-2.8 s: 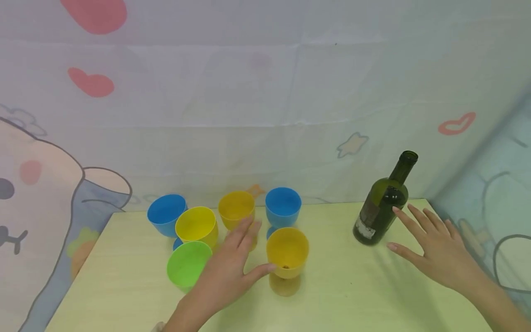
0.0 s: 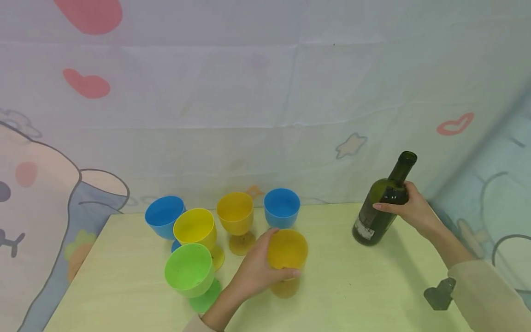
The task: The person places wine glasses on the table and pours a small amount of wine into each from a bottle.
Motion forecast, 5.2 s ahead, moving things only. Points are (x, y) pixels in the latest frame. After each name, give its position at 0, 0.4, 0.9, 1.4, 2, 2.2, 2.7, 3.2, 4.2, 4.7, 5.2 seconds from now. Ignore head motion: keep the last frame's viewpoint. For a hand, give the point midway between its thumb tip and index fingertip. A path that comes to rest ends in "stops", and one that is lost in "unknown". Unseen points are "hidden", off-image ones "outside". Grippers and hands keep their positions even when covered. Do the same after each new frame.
dark green wine bottle: (382, 205) (382, 205) (382, 205) (381, 211) (382, 218) (385, 218) (383, 219) (360, 224) (376, 244) stops
right hand: (378, 192) (377, 193) (376, 194) (375, 198) (375, 205) (378, 204) (369, 207) (353, 219) (342, 242) stops

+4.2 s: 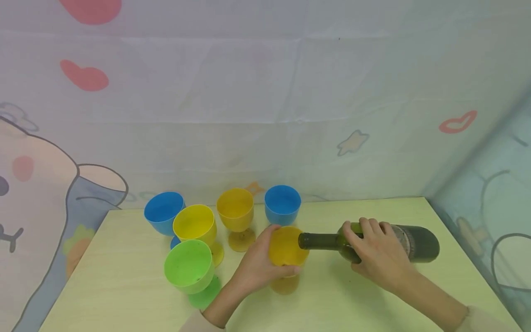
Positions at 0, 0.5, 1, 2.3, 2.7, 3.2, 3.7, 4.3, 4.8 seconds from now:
dark green wine bottle: (377, 243) (378, 241) (380, 240) (382, 235) stops
right hand: (343, 240) (340, 242) (341, 240) (342, 229) stops

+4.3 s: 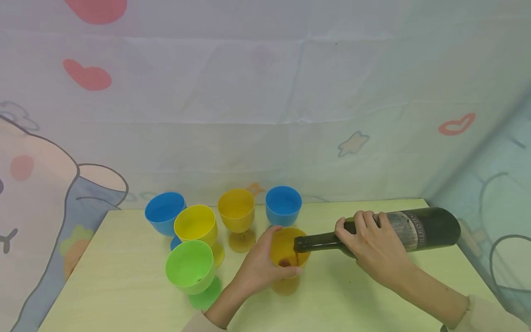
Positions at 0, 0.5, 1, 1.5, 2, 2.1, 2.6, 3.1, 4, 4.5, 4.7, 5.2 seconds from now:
dark green wine bottle: (383, 232) (383, 232) (384, 232) (384, 233) (383, 233) (384, 233) (383, 232) (384, 234) (383, 246) (378, 248) (371, 233) (393, 235)
right hand: (342, 228) (342, 227) (343, 227) (342, 226) (343, 227) (342, 227) (343, 227) (344, 228) (347, 242) (350, 240) (360, 229) (382, 215)

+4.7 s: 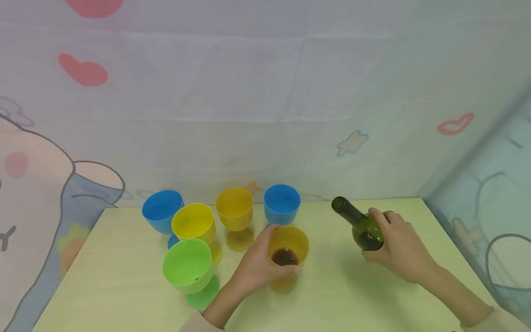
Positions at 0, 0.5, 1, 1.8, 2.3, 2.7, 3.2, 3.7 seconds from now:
dark green wine bottle: (370, 232) (392, 234) (395, 233) (400, 237) stops
right hand: (358, 228) (380, 214) (391, 213) (396, 219) stops

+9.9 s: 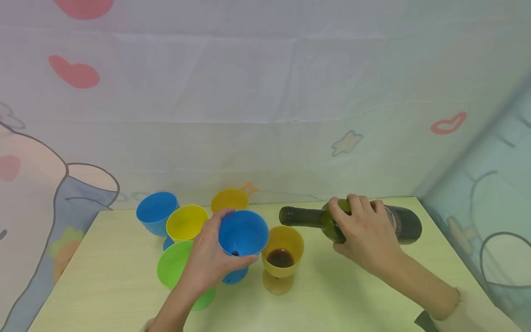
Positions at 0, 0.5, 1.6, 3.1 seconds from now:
dark green wine bottle: (358, 222) (348, 217) (345, 214) (349, 211)
right hand: (329, 219) (315, 217) (311, 210) (312, 210)

